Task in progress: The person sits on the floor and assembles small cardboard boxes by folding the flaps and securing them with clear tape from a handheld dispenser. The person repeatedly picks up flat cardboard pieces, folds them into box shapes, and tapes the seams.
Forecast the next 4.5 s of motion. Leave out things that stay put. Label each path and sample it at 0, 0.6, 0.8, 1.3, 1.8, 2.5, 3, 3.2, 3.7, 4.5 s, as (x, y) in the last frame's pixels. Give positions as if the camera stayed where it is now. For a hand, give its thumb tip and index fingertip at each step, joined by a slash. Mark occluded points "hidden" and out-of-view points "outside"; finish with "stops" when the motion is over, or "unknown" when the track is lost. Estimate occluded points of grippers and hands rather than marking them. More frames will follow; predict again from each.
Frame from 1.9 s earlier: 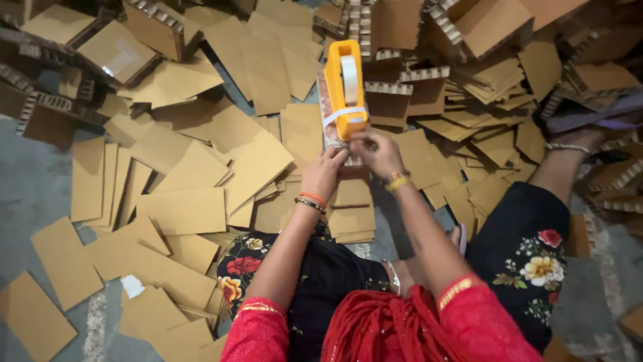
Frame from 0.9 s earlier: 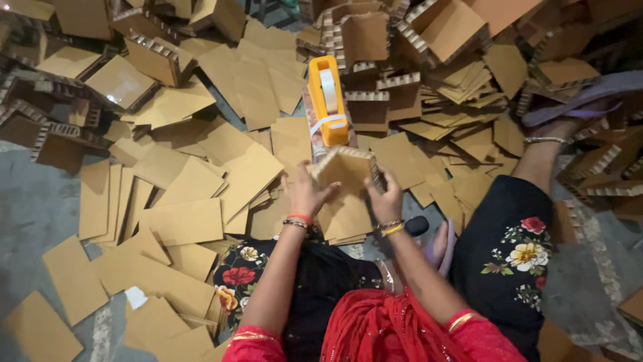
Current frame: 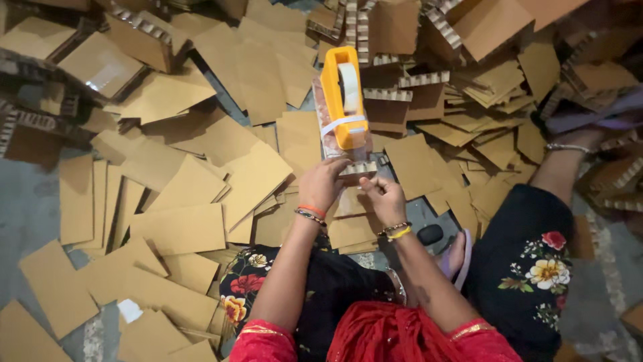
honeycomb cardboard corner piece: (355, 181) (356, 180) (362, 179) (370, 181) (358, 174) (358, 176) (359, 176) (362, 177) (398, 201) (85, 94)
honeycomb cardboard corner piece: (386, 110) (386, 110) (386, 110) (386, 110) (386, 110) (386, 110) (386, 110) (386, 110) (386, 110) (402, 120)
left hand: (344, 180)/(350, 163) (343, 178)/(349, 160) (345, 177)/(358, 161) (358, 188)/(377, 168) (347, 176)/(348, 158) (348, 175)/(349, 161) (348, 176)/(352, 163) (348, 178)/(357, 164) (372, 199)/(379, 188) (335, 174)/(322, 155)
right hand: (360, 177)/(363, 187) (355, 148)/(358, 144) (361, 153)/(361, 151) (387, 180)/(389, 160) (369, 162)/(368, 149) (365, 185)/(366, 196) (355, 154)/(355, 150) (359, 157)/(360, 155) (404, 187)/(399, 186) (416, 125)/(418, 111)

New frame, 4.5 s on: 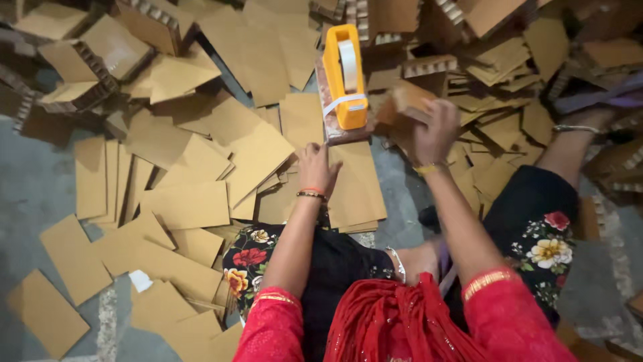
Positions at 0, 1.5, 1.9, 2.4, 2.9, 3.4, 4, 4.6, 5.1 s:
honeycomb cardboard corner piece: (404, 113) (355, 196) (364, 197) (361, 205) (362, 197) (365, 174) (368, 170) (368, 173) (386, 166)
flat cardboard sheet: (423, 151) (423, 151) (427, 148) (378, 203) hidden hidden hidden hidden hidden
flat cardboard sheet: (355, 183) (333, 164) (341, 163) hidden hidden hidden hidden hidden hidden
left hand: (339, 167)/(326, 148) (357, 197)/(354, 177) (348, 191)/(358, 170) (351, 190)/(358, 174) (347, 213)/(364, 180) (349, 173)/(360, 156) (349, 169)/(355, 156) (349, 172)/(360, 157) (367, 175)/(372, 158)
right hand: (419, 118)/(421, 104) (363, 195)/(357, 165) (420, 166)/(441, 145) (380, 203)/(381, 186) (360, 196)/(368, 172) (368, 110)/(371, 107) (366, 170)/(375, 174) (358, 143)/(357, 145) (417, 162)/(399, 159)

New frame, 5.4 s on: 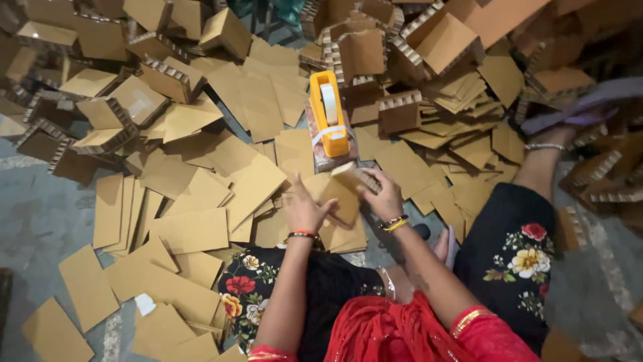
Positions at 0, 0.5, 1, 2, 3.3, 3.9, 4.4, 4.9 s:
honeycomb cardboard corner piece: (349, 191) (335, 198) (329, 192) (337, 184) (322, 185) (332, 186) (359, 210) (82, 227)
left hand: (334, 202)/(303, 172) (326, 195)/(328, 183) (329, 194)/(330, 180) (330, 190)/(341, 181) (328, 192)/(330, 178) (329, 195)/(332, 178) (370, 224)/(378, 212) (266, 169)/(267, 164)
right hand: (357, 191)/(363, 173) (339, 133)/(344, 139) (347, 204)/(349, 209) (352, 169)/(353, 161) (341, 193)/(345, 205) (337, 160)/(341, 161) (395, 199)/(394, 191) (405, 132)/(410, 124)

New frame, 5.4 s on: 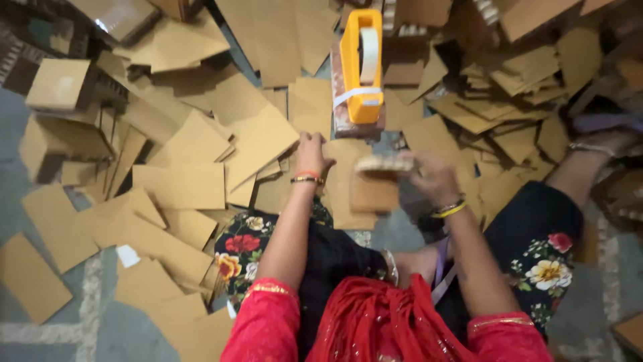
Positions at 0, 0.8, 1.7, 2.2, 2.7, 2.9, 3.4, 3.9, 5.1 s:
honeycomb cardboard corner piece: (378, 183) (365, 180) (359, 177) (357, 175) (359, 168) stops
flat cardboard sheet: (342, 181) (354, 151) hidden hidden hidden hidden hidden hidden hidden
small scrap of clear tape: hidden hidden hidden hidden hidden hidden (359, 195) (480, 158) outside
left hand: (334, 161)/(323, 141) (350, 168)/(358, 158) (348, 189)/(370, 157) (347, 152)/(336, 165) (358, 176)/(358, 146) (359, 172)/(354, 143) (349, 167)/(351, 151) (345, 167)/(347, 149) (346, 168)/(346, 148)
right hand: (405, 165)/(407, 151) (414, 157)/(441, 130) (361, 177)/(370, 155) (359, 174)/(373, 156) (357, 173)/(370, 152) (354, 172)/(365, 153) (360, 198)/(367, 180) (495, 156)/(481, 157) outside

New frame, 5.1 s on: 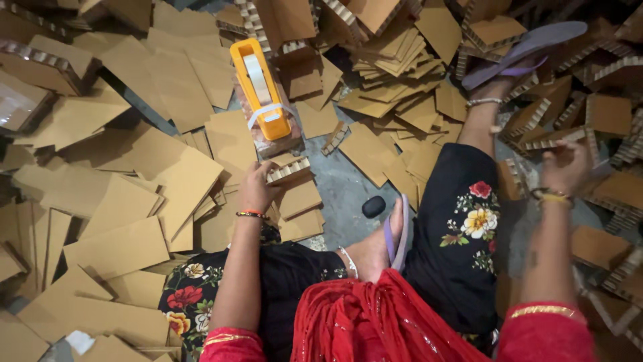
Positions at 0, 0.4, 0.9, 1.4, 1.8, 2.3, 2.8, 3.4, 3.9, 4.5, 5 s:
honeycomb cardboard corner piece: (294, 186) (290, 185) (288, 177) (289, 176) (289, 177) (288, 176) (295, 175) (300, 175) (319, 167) (294, 182) (290, 178)
left hand: (284, 188)/(277, 169) (279, 188)/(274, 171) (285, 185)/(273, 165) (277, 175)/(275, 159) (278, 174)/(277, 159) (278, 173)/(277, 160) (285, 174)/(280, 159) (282, 177)/(288, 162) (297, 178)/(296, 164) (285, 178)/(280, 161) (283, 174)/(284, 158)
right hand: (546, 146)/(553, 143) (316, 156)/(304, 149) (287, 164)/(292, 160) (274, 111)/(288, 119) (296, 120)/(296, 129) (290, 132)/(295, 144) (299, 175)/(312, 162) (296, 149)/(301, 149) (336, 178)/(335, 167) (297, 166)/(294, 154) (297, 158)/(311, 168)

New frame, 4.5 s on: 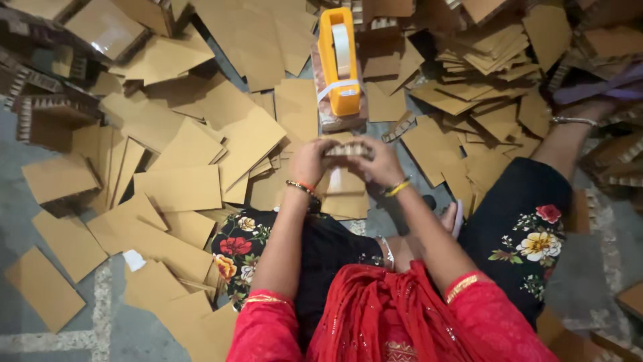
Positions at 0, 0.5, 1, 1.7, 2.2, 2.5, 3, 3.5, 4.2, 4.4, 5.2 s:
honeycomb cardboard corner piece: (345, 165) (342, 160) (355, 160) (365, 152) (342, 153) (345, 155) (345, 149) (345, 146) (398, 194) (329, 123) hidden
left hand: (336, 158)/(336, 141) (337, 154)/(341, 138) (349, 156)/(348, 141) (351, 165)/(364, 154) (332, 162)/(335, 132) (326, 162)/(333, 139) (331, 158)/(333, 136) (331, 158)/(333, 134) (375, 193)/(392, 182) (300, 139)/(298, 116) outside
right hand: (354, 150)/(353, 137) (354, 141)/(366, 155) (356, 156)/(368, 131) (378, 137)/(377, 130) (358, 151)/(361, 135) (345, 87)/(352, 88) (353, 154)/(359, 163) (345, 114)/(348, 117) (412, 185)/(406, 180) (425, 197)/(417, 193) (449, 184)/(446, 180)

